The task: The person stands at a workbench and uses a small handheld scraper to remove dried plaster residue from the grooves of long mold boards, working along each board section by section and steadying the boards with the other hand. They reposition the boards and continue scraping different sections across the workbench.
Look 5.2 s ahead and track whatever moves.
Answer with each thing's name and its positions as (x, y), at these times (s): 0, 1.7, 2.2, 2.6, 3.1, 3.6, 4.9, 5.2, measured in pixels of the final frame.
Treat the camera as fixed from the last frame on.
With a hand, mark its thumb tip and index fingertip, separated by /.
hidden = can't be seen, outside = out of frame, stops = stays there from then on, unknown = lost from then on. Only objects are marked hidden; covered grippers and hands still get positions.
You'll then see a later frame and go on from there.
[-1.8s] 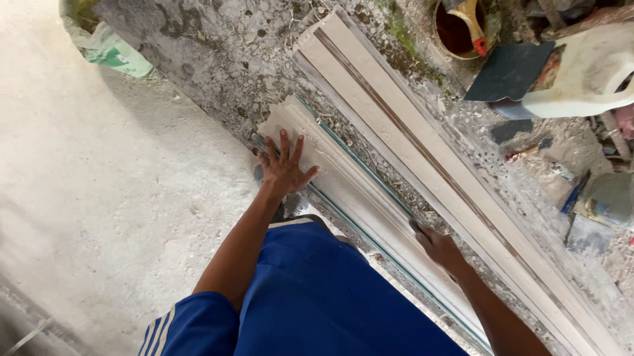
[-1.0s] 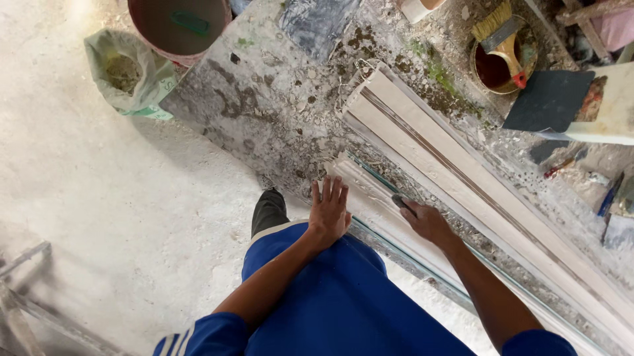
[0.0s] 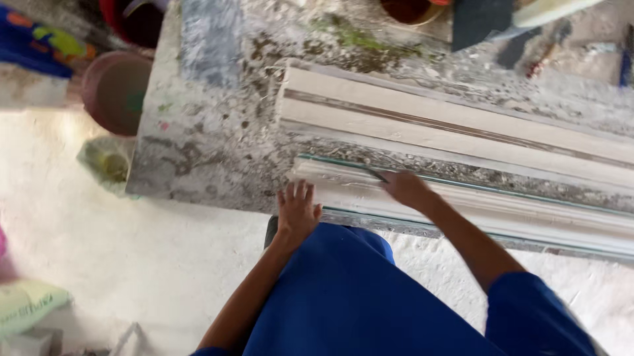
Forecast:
small metal scraper with dark handle: (381, 177) hidden hidden hidden (185, 171) (155, 179) (300, 178) (347, 191)
left hand: (320, 204)/(309, 182) (240, 170)/(225, 157) unknown
right hand: (375, 183)/(381, 174) (235, 186)/(244, 173) (184, 189)/(196, 179) (181, 183)/(193, 176) (178, 181)/(185, 179) (153, 182)/(164, 180) (328, 168)/(333, 171) (374, 177)/(369, 174)

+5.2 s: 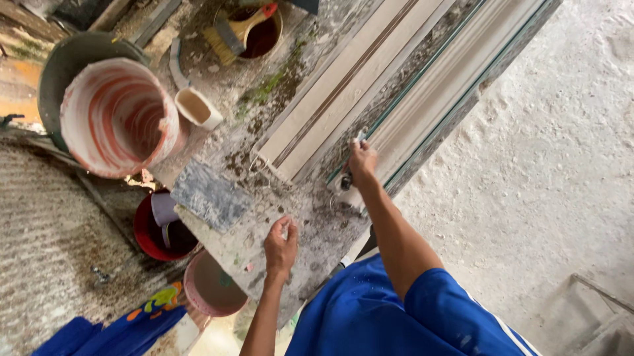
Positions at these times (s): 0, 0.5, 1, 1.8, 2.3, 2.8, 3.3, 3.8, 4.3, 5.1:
small metal scraper with dark handle: (353, 161) (449, 58) (376, 132) outside (448, 45) outside outside outside outside outside
left hand: (293, 224)/(287, 218) (356, 173)/(348, 166) (364, 166)/(355, 156) (435, 101)/(422, 81) (446, 105)/(429, 78) (491, 59)/(471, 34) (516, 33)/(494, 5) (520, 17)/outside outside outside
right hand: (352, 132)/(350, 135) (448, 29)/(444, 38) (386, 99)/(383, 103) outside (460, 16)/(464, 20) outside outside outside outside outside

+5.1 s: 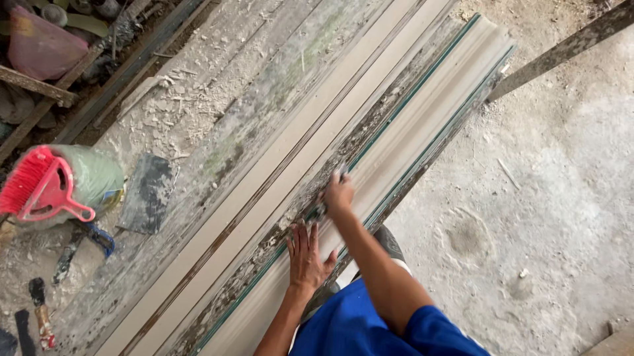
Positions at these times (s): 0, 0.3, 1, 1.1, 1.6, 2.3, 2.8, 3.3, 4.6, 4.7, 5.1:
small metal scraper with dark handle: (329, 195) (395, 122) (376, 143) (395, 124) (423, 115) (440, 81) (440, 73) (435, 87) (479, 161) (461, 162) (486, 169)
left hand: (336, 251)/(312, 223) (361, 221)/(338, 192) (390, 187)/(367, 161) (390, 186)/(369, 160) (391, 181)/(371, 153) (394, 176)/(370, 150) (396, 171)/(368, 150) (394, 166)/(365, 149) (388, 177)/(370, 158) (390, 177)/(374, 157) (378, 181)/(366, 164)
right hand: (333, 170)/(334, 173) (397, 91)/(395, 98) (380, 115)/(386, 119) (402, 90)/(400, 100) (410, 89)/(406, 98) (432, 84)/(424, 88) (438, 76)/(418, 74) (420, 96)/(401, 99) (474, 149)/(468, 156) (455, 149)/(453, 155) (483, 158)/(480, 158)

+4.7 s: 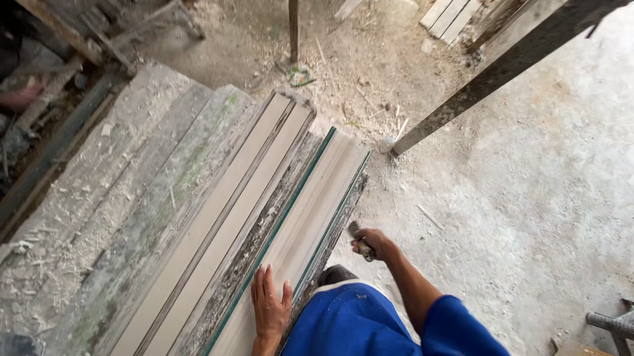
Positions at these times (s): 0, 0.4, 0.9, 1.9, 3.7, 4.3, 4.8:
small metal scraper with dark handle: (361, 241) (379, 250) (351, 264) (327, 249) (338, 219) (341, 211) (360, 178)
left hand: (287, 282)/(268, 265) (277, 287)/(262, 273) (263, 297)/(259, 300) (286, 294)/(273, 275) (299, 279)/(263, 256) (294, 277)/(257, 256) (291, 276)/(255, 258)
right hand: (353, 230)/(352, 235) (373, 240)/(373, 239) (354, 240)/(346, 247) (325, 237)/(332, 230) (336, 199)/(335, 207) (343, 193)/(338, 198) (363, 163)/(354, 171)

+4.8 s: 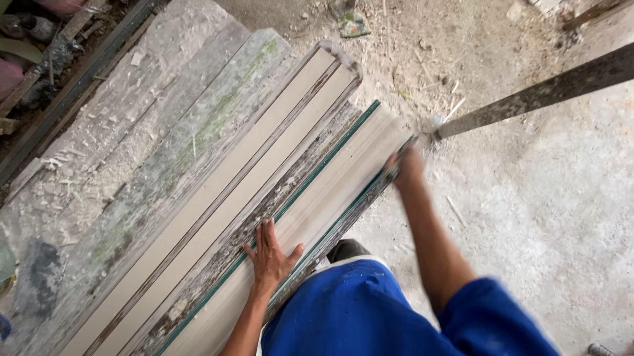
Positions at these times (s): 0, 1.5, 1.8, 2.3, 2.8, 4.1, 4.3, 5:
small metal scraper with dark handle: (399, 161) (447, 130) (389, 151) (368, 144) (271, 243) (177, 331) outside outside
left hand: (304, 247)/(271, 220) (310, 253)/(288, 247) (337, 261)/(318, 255) (328, 234)/(310, 235) (303, 252)/(290, 260) outside outside outside
right hand: (407, 146)/(395, 152) (433, 116)/(425, 113) (382, 162)/(373, 149) (367, 156)/(361, 150) (260, 268)/(268, 257) outside/(176, 345) outside outside

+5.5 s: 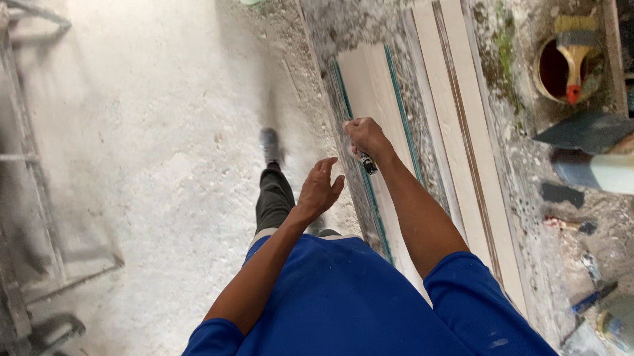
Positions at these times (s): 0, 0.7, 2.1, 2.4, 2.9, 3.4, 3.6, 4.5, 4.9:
small metal scraper with dark handle: (361, 150) (372, 220) (330, 150) (350, 205) (345, 199) (348, 226) (343, 219) (336, 175) (328, 142)
left hand: (342, 178)/(335, 158) (330, 120)/(329, 103) (316, 98)/(318, 81) (321, 99)/(328, 86) (320, 101)/(329, 90) (310, 135)/(326, 129) (308, 123)/(319, 114) (309, 99)/(318, 88) (305, 95)/(313, 85)
right hand: (341, 119)/(342, 130) (360, 191)/(369, 193) (326, 149)/(329, 148) (346, 203)/(349, 207) (341, 184)/(340, 192) (340, 211)/(347, 204) (334, 207)/(346, 184) (327, 173)/(334, 167) (327, 145)/(328, 155)

